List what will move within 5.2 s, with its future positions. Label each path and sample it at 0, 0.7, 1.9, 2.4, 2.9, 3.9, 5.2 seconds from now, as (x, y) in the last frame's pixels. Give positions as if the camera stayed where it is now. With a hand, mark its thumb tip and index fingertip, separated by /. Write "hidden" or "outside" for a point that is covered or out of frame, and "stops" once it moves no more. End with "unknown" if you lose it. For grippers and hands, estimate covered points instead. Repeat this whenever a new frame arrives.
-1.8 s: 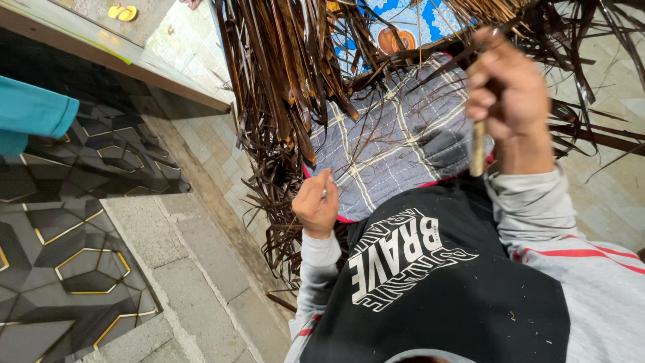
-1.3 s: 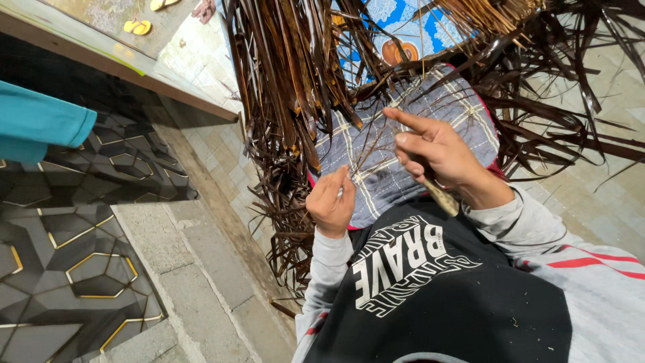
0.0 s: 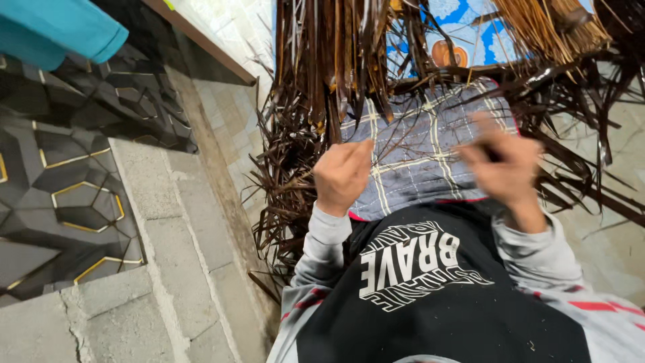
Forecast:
knife with pale wooden handle: (492, 153) (451, 146) (427, 177) (449, 167) (470, 152) (467, 142) (434, 172)
thin palm leaflet midrib: (428, 151) (377, 63) (441, 99) (442, 105) (454, 114) (458, 105) (478, 78)
left hand: (369, 148)/(372, 140) (417, 104)/(430, 88) (403, 144)/(410, 135) (392, 168)/(398, 162) (372, 189)/(379, 185) (376, 178)/(385, 173) (414, 139)/(419, 137)
right hand: (473, 136)/(479, 116) (432, 137)/(434, 138) (412, 153)/(406, 125) (435, 133)/(433, 115) (465, 118)/(468, 98) (476, 112)/(475, 97) (423, 148)/(420, 126)

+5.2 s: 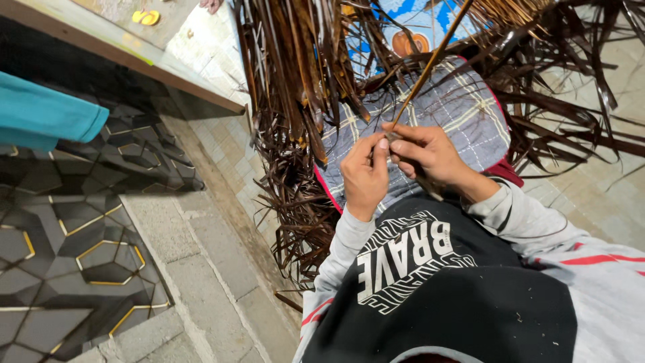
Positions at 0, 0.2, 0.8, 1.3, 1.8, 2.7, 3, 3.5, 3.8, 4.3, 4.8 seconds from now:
knife with pale wooden handle: (413, 166) (421, 164) (415, 181) (423, 181) (454, 148) (415, 184) (428, 166) (422, 175) (439, 158) (442, 149) (454, 136)
thin palm leaflet midrib: (428, 69) (429, 76) (432, 78) (426, 86) (436, 102) (411, 100) (421, 88) (409, 94) (409, 103) (415, 101) (422, 110)
left hand: (382, 141)/(387, 137) (386, 155)/(394, 153) (382, 160)/(386, 155) (378, 163)/(384, 160) (384, 175)/(390, 171) (376, 169)/(384, 166) (378, 176)/(386, 175) (377, 173)/(385, 173) (377, 178)/(385, 178) (370, 184)/(378, 184) (371, 190)/(378, 191)
right hand: (397, 145)/(389, 126) (409, 141)/(401, 124) (398, 159)/(384, 137) (402, 160)/(383, 138) (435, 116)/(426, 108) (394, 163)/(378, 148) (409, 140)/(393, 123) (404, 155)/(387, 139) (416, 132)/(398, 113) (424, 120)/(413, 102) (444, 97)/(436, 80)

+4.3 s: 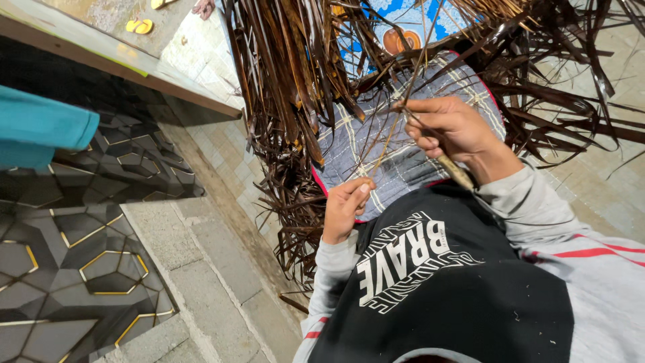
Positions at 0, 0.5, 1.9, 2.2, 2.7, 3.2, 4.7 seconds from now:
knife with pale wooden handle: (433, 147) (445, 135) (425, 154) (451, 124) (451, 132) (420, 160) (383, 178)
thin palm leaflet midrib: (405, 101) (412, 109) (407, 93) (411, 102) (374, 79) (410, 84) (372, 93)
left hand: (365, 184)/(372, 184) (366, 191)/(373, 191) (371, 163)/(375, 157) (362, 181)/(368, 179) (359, 157)/(368, 155) (376, 154)/(383, 152) (340, 163)/(340, 159)
right hand: (415, 119)/(403, 102) (432, 96)/(424, 79) (400, 130)/(387, 122) (441, 81)/(433, 77) (435, 93)/(430, 70) (401, 131)/(389, 110) (368, 175)/(359, 159)

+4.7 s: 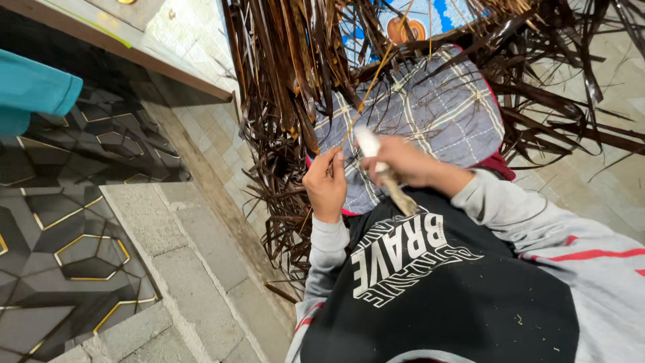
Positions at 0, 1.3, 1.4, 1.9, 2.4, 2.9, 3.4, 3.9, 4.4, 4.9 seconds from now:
knife with pale wooden handle: (381, 169) (445, 106) (505, 81) (410, 125) (421, 105) (477, 84) (494, 72) (489, 97) (475, 117) (429, 93)
thin palm leaflet midrib: (375, 81) (377, 107) (371, 108) (354, 108) (352, 107) (354, 105) (352, 107) (351, 108) (344, 113) (349, 108)
left hand: (339, 153)/(338, 149) (352, 177)/(353, 174) (351, 179)/(352, 176) (347, 178)/(349, 175) stops
right hand: (366, 165)/(357, 149) (453, 120)/(452, 113) (499, 111)/(507, 96) (423, 140)/(407, 125) (437, 125)/(420, 106) (478, 102)/(471, 82) (498, 86)/(493, 69) (490, 113)/(490, 95) (477, 139)/(472, 126) (442, 110)/(426, 88)

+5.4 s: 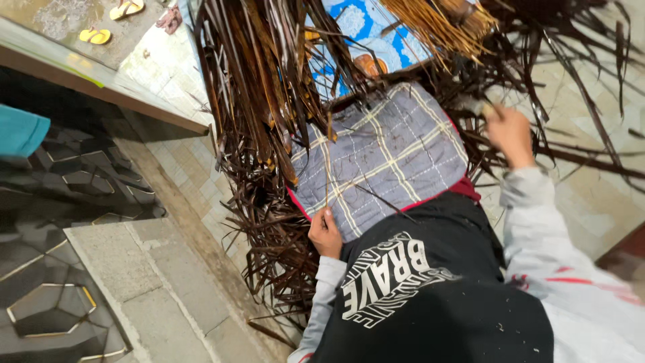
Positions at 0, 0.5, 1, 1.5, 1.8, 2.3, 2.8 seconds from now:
knife with pale wooden handle: (482, 108) (476, 92) (458, 97) (487, 12) (446, 17) (431, 32) (366, 48)
thin palm leaflet midrib: (329, 139) (372, 123) (389, 141) (450, 22) outside hidden hidden
left hand: (327, 209)/(328, 206) (327, 186)/(328, 180) (299, 203)/(305, 198) (233, 239)/(238, 239) (285, 218)/(287, 215) (306, 209)/(308, 206) (332, 206)/(333, 203)
right hand: (484, 114)/(487, 105) (459, 115)/(454, 106) (468, 99)/(451, 92) (491, 41)/(483, 34) (455, 38)/(451, 35) (439, 48)/(446, 21) (370, 57)/(377, 48)

